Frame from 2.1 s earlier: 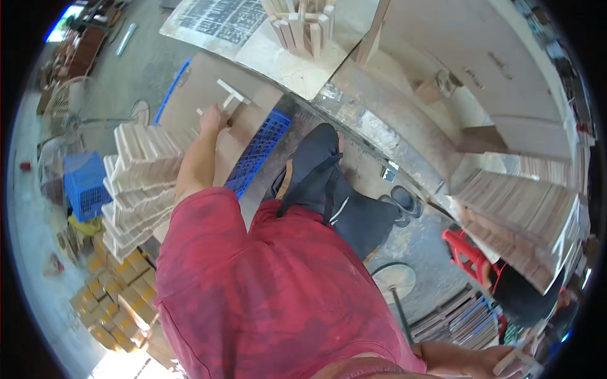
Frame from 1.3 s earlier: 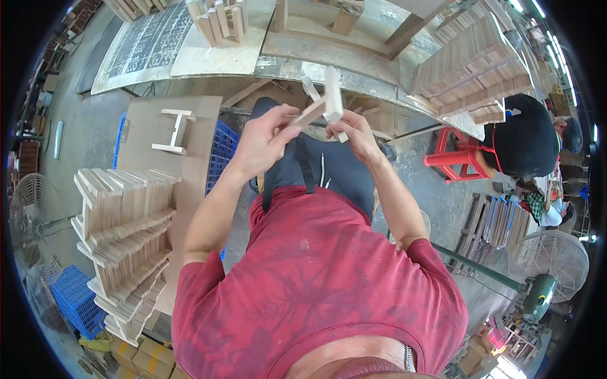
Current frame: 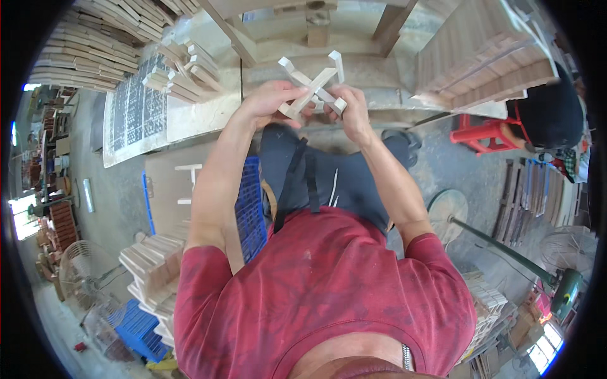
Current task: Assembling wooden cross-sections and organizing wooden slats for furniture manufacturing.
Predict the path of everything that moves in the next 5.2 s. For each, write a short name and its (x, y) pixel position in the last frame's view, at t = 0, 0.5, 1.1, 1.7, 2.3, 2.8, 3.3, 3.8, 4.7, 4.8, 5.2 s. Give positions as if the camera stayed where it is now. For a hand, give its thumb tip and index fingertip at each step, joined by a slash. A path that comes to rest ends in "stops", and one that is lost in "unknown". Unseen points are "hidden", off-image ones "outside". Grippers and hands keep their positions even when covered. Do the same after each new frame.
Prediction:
H-shaped wooden frame piece: (311, 91) (318, 28) (309, 29) (260, 84) (157, 45) (168, 40) (163, 40) (176, 47) (190, 48) (190, 46) (185, 48)
H-shaped wooden frame piece: (321, 93) (342, 32) (334, 29) (294, 70) (165, 29) (178, 29) (168, 31) (179, 38) (197, 41) (197, 40) (193, 42)
left hand: (309, 93)/(310, 101) (316, 36)/(307, 42) (308, 33)/(301, 36) (262, 76)/(260, 80) (209, 83)/(176, 93) (207, 87)/(182, 90) stops
right hand: (335, 88)/(325, 98) (366, 22)/(345, 29) (341, 33)/(348, 34) (344, 86)/(332, 67) (169, 12)/outside (175, 13)/(185, 3) (169, 12)/(176, 10) (172, 18)/(180, 16) (196, 23)/(210, 17) (197, 20)/(211, 14) (195, 25)/(210, 19)

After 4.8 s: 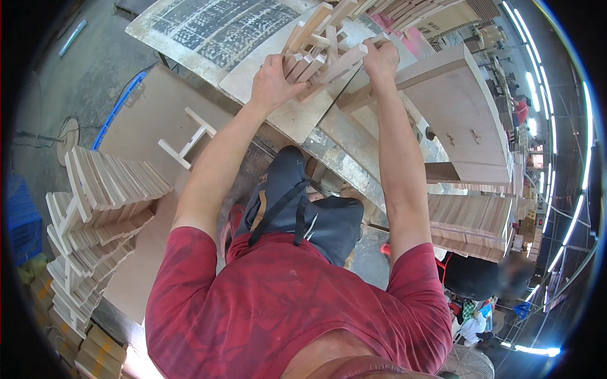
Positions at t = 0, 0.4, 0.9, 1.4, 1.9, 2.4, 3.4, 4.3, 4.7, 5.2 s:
H-shaped wooden frame piece: (332, 44) (327, 39) (329, 45) (326, 47) (328, 48) (328, 49) (326, 46) (320, 53) stops
H-shaped wooden frame piece: (342, 47) (337, 44) (337, 51) (335, 53) (336, 55) (335, 56) (333, 56) (327, 65) stops
left hand: (302, 83)/(284, 58) (303, 81)/(283, 58) (302, 86)/(280, 60) (286, 9)/(309, 27) (299, 9)/(318, 32) (300, 16)/(319, 31) (316, 15)/(324, 15) (314, 22)/(310, 13) (310, 24)/(303, 12) (303, 26)/(302, 26)
right hand: (366, 41)/(372, 48) (358, 40)/(365, 47) (359, 47)/(369, 52) (361, 48)/(364, 59) (362, 51)/(370, 59) (360, 53)/(367, 60) (354, 55)/(358, 64) (366, 49)/(356, 64) (363, 49)/(356, 61) (361, 53)/(357, 62)

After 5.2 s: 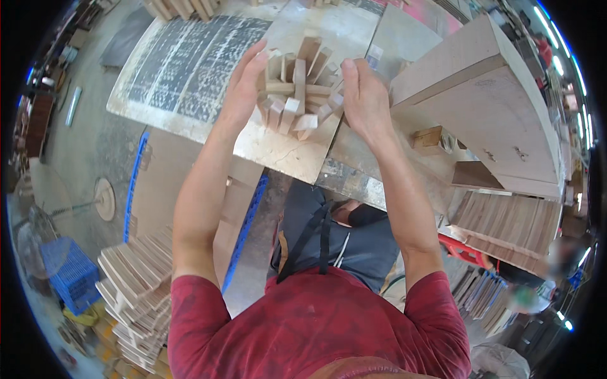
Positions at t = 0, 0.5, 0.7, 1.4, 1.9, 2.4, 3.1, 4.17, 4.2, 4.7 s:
H-shaped wooden frame piece: (300, 83) (299, 83) (303, 84) (310, 81) (307, 82) (307, 90) (312, 91) hidden hidden hidden
H-shaped wooden frame piece: (311, 90) (290, 89) (290, 87) (297, 88) (294, 89) (295, 90) (297, 89) hidden hidden hidden
left hand: (264, 55)/(270, 47) (264, 76)/(264, 55) (284, 81)/(282, 60) (271, 45)/(305, 54) (269, 45)/(305, 53) (270, 47)/(300, 68) (271, 50)/(301, 63) (269, 91)/(261, 88) (269, 93)/(259, 90) (288, 80)/(268, 33)
right hand: (350, 62)/(351, 70) (327, 102)/(324, 91) (328, 95)/(327, 90) (337, 92)/(334, 90) (330, 94)/(328, 92) (326, 90)/(323, 83) (326, 93)/(313, 80) (315, 128)/(333, 101) (320, 128)/(333, 104) (316, 124)/(332, 96)

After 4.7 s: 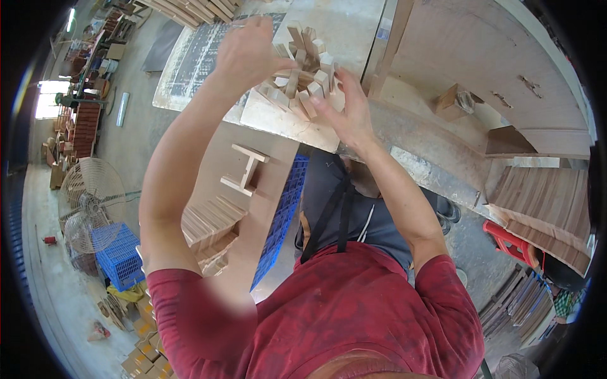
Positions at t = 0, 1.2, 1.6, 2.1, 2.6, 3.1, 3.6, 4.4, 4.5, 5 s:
nested stack of wooden cross frames: (300, 76) (283, 111) (276, 97) (272, 101) (271, 85) (271, 83) (279, 80) stops
left hand: (292, 60)/(266, 24) (266, 101)/(261, 89) (259, 68)/(265, 66) (216, 135)/(235, 119) (285, 116)/(251, 102) (291, 115)/(256, 103) (313, 105)/(252, 108) (308, 108)/(256, 108) (308, 109)/(257, 108) (304, 109)/(246, 105)
right hand: (319, 94)/(337, 68) (316, 115)/(334, 99) (324, 109)/(327, 96) (326, 108)/(318, 82) (287, 119)/(314, 76) (300, 114)/(316, 90) (323, 111)/(328, 93) (308, 106)/(320, 86) (308, 105)/(323, 84) (298, 107)/(315, 86)

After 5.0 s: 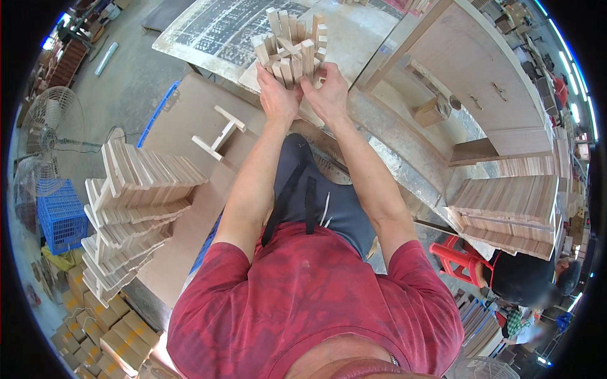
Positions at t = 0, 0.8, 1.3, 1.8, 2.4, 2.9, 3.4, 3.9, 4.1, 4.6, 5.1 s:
nested stack of wooden cross frames: (292, 50) (295, 49) (292, 47) (288, 50) (267, 50) (278, 50) (280, 46) (299, 38) (316, 24) (335, 9) (336, 27)
left hand: (305, 83)/(255, 64) (299, 87)/(252, 61) (299, 86)/(252, 62) (302, 86)/(254, 60) (306, 90)/(264, 61) (311, 98)/(269, 64) (311, 96)/(271, 65) (309, 75)/(283, 61) (319, 58)/(290, 46) (329, 41)/(299, 26) (306, 44)/(276, 25)
right hand: (303, 78)/(322, 67) (305, 85)/(324, 43) (300, 84)/(328, 53) (305, 61)/(315, 38) (307, 47)/(304, 45) (323, 54)/(320, 54) (320, 57)/(320, 56) (388, 126)/(395, 119) (426, 203)/(432, 199) (436, 260)/(440, 257) (521, 282)/(528, 280)

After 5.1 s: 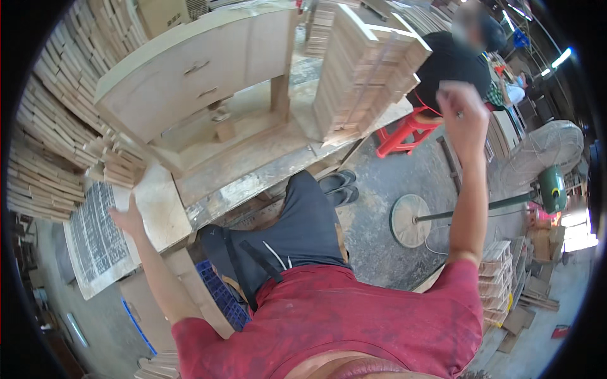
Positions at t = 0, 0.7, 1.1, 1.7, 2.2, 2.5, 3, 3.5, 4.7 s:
H-shaped wooden frame piece: (171, 303) (171, 303) (170, 299) (245, 225) (245, 214) (236, 210) (238, 191) (218, 136) (213, 124)
H-shaped wooden frame piece: hidden hidden (273, 208) (238, 220) (237, 211) (229, 202) (232, 187) (228, 133) (233, 118)
left hand: (132, 195)/(107, 208) (175, 311)/(169, 317) (175, 304)/(172, 308) (246, 244)/(242, 238) (243, 224)/(249, 228) (234, 213)/(241, 218) (233, 198)/(239, 202) (217, 153)/(210, 149) (214, 133)/(207, 134)

